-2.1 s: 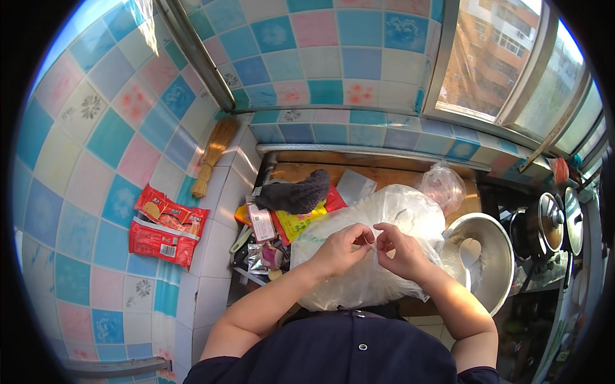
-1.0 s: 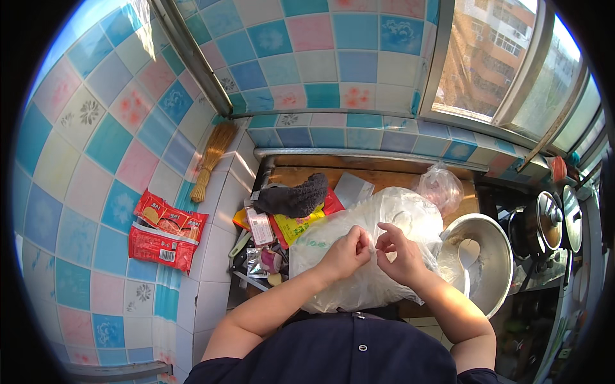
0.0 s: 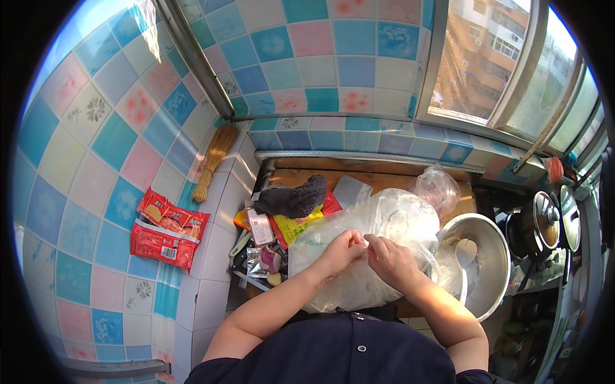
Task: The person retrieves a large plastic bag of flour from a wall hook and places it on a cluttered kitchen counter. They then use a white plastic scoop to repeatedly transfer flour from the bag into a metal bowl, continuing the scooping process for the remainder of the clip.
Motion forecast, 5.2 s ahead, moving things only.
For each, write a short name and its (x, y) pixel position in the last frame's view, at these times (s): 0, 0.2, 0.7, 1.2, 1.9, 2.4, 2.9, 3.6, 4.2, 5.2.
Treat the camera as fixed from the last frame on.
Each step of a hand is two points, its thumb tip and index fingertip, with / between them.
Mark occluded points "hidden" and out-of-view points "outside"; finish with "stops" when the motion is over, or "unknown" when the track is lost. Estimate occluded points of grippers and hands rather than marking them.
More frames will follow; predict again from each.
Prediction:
large clear plastic bag of flour: (365, 254) (365, 254) (364, 254) (365, 256) (369, 262) (377, 266) (367, 264) (373, 277) (382, 269) (370, 255)
white plastic scoop with patterned handle: (465, 270) (465, 270) (465, 270) (465, 270) (465, 270) (465, 270) (465, 270) (465, 283) (454, 271) (495, 287)
left hand: (364, 248)/(362, 244) (367, 247)/(365, 238) (360, 253)/(363, 245) (353, 261)/(355, 261) (351, 227)/(359, 226) (366, 248)/(372, 247) (314, 270)/(311, 262) (304, 276)/(310, 250) (427, 293)/(422, 254) (448, 246)/(449, 235)
right hand: (373, 252)/(369, 237) (374, 253)/(370, 237) (378, 252)/(378, 246) (383, 253)/(384, 246) (414, 306)/(401, 293) (400, 330)/(393, 327) (380, 338)/(397, 311) (460, 316)/(462, 304) (460, 305)/(454, 291) (518, 329)/(521, 320)

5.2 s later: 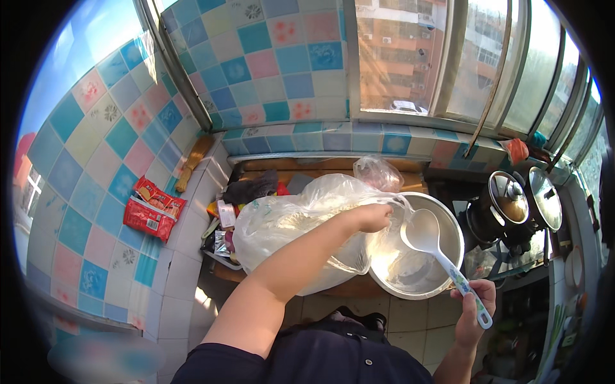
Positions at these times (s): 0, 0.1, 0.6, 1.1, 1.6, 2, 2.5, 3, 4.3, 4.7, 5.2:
white plastic scoop with patterned handle: (443, 259) (395, 252) (346, 222) (352, 217) (370, 221) (396, 234) (459, 252) (422, 250) (337, 246) (338, 256) (366, 250)
left hand: (385, 222)/(390, 214) (344, 217)/(351, 204) (306, 221)/(312, 199) (315, 213)/(322, 192) (334, 203)/(348, 194) (373, 198)/(389, 195) (367, 193)/(382, 189) (366, 215)/(377, 205) (323, 307)/(330, 299) (323, 310)/(332, 298) (310, 252)/(309, 250)
right hand: (467, 292)/(470, 282) (421, 281)/(424, 269) (348, 239)/(348, 230) (366, 215)/(361, 215) (398, 215)/(388, 215) (439, 230)/(428, 230) (490, 258)/(481, 255) (416, 287)/(417, 274) (344, 255)/(342, 249) (362, 246)/(355, 247) (402, 243)/(392, 243)

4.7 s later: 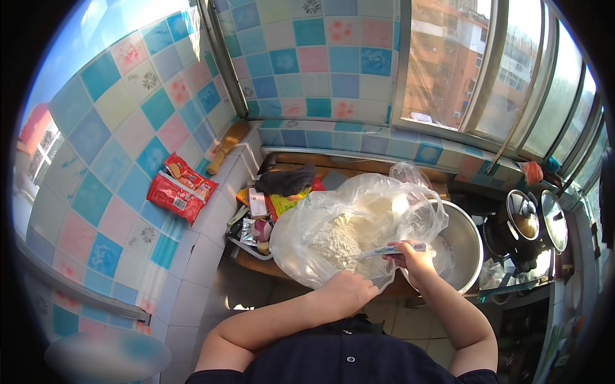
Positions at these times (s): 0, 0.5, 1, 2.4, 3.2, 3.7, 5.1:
white plastic scoop with patterned handle: (373, 252) (402, 249) (476, 259) (381, 228) (356, 226) (367, 230) (489, 237)
left hand: (358, 304)/(368, 292) (350, 245)/(347, 244) (362, 238)/(360, 235) (329, 210)/(342, 195) (318, 209)/(323, 179) (311, 210)/(316, 182) (331, 214)/(333, 189)
right hand: (398, 244)/(390, 245) (437, 244)/(427, 243) (513, 266)/(504, 264) (388, 257)/(388, 242) (362, 232)/(360, 228) (393, 224)/(385, 224) (525, 247)/(517, 242)

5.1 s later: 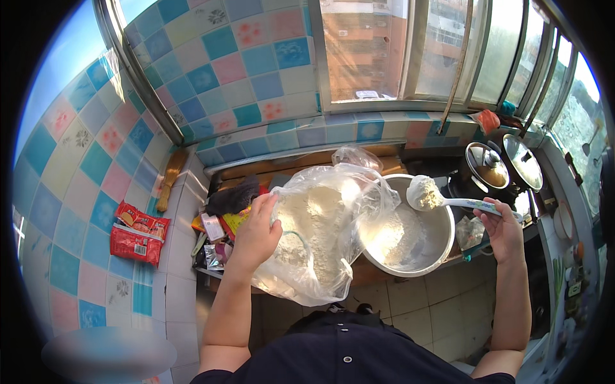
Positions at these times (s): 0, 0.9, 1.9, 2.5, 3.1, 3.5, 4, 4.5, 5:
large clear plastic bag of flour: (312, 232) (315, 231) (306, 238) (298, 241) (303, 239) (312, 237) (316, 232) (302, 238) (296, 243)
white plastic scoop with patterned handle: (454, 202) (410, 233) (340, 235) (335, 241) (347, 231) (387, 217) (448, 215) (422, 223) (436, 205)
left hand: (278, 223)/(274, 196) (316, 271)/(308, 258) (281, 284)/(286, 279) (276, 283)/(281, 271) (281, 279)/(286, 267) (304, 267)/(316, 255) (312, 266)/(326, 254) (295, 252)/(296, 239) (261, 256)/(266, 241)
right hand: (497, 202)/(487, 199) (417, 256)/(414, 245) (361, 259)/(352, 247) (346, 234)/(341, 236) (384, 212)/(373, 215) (441, 200)/(426, 203) (481, 215)/(473, 213) (430, 255)/(427, 243) (476, 228)/(467, 220)

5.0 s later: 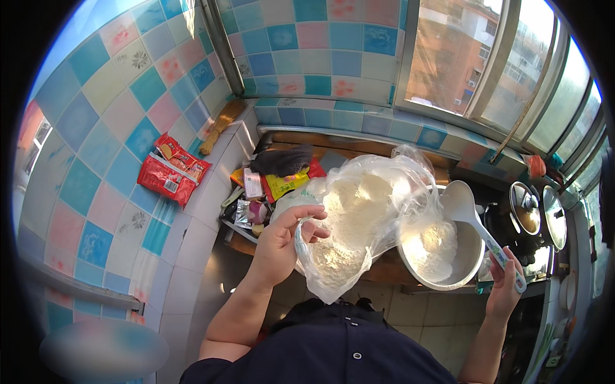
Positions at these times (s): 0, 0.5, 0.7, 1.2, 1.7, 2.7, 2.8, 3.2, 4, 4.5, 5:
large clear plastic bag of flour: (354, 221) (335, 221) (329, 220) (326, 255) (335, 267) (350, 246) (359, 243) (377, 238) (392, 232) (393, 230) (370, 229)
white plastic scoop with patterned handle: (479, 227) (366, 221) (366, 222) (353, 211) (363, 216) (384, 224) (394, 221) (466, 219) (468, 243) (448, 257) (453, 231)
left hand: (314, 224)/(322, 211) (293, 224)/(306, 214) (303, 229)/(317, 218) (299, 260)/(315, 236) (318, 238)/(326, 217) (307, 204)/(327, 176) (322, 202)/(340, 173) (341, 192)/(355, 159) (320, 208)/(334, 168) (323, 207)/(335, 167) (298, 216)/(316, 172)
right hand: (507, 260)/(501, 249) (381, 263)/(375, 246) (382, 250)/(378, 235) (366, 226)/(356, 216) (367, 218)/(364, 216) (426, 213)/(413, 212) (441, 211)/(427, 210) (514, 223)/(502, 220) (458, 269)/(462, 258) (444, 285)/(446, 273) (481, 260)/(475, 246)

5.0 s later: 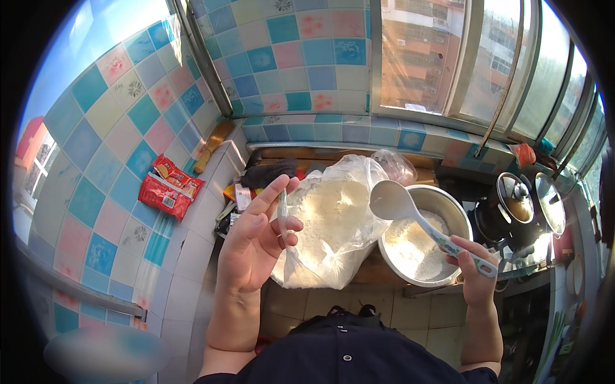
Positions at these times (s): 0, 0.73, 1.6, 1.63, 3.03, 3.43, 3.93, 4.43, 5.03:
large clear plastic bag of flour: (327, 225) (315, 214) (325, 223) (328, 223) (346, 221) (347, 219) (348, 221) (330, 224) (310, 220)
white plastic scoop with patterned handle: (425, 225) (304, 229) (346, 226) (348, 226) (442, 233) (439, 250) (439, 238) (465, 228) (343, 195)
left hand: (257, 213)/(279, 179) (246, 224)/(267, 186) (263, 225)/(286, 188) (264, 225)/(288, 188) (266, 214)/(287, 178) (266, 214)/(287, 178) (267, 214)/(287, 177) (259, 220)/(283, 181) (252, 236)/(274, 198)
right hand: (457, 250)/(450, 237) (308, 233)/(307, 230) (379, 215)/(370, 215) (381, 215)/(372, 216) (444, 261)/(446, 247) (443, 283)/(444, 270) (440, 259)/(440, 249) (476, 252)/(474, 239) (344, 219)/(343, 210)

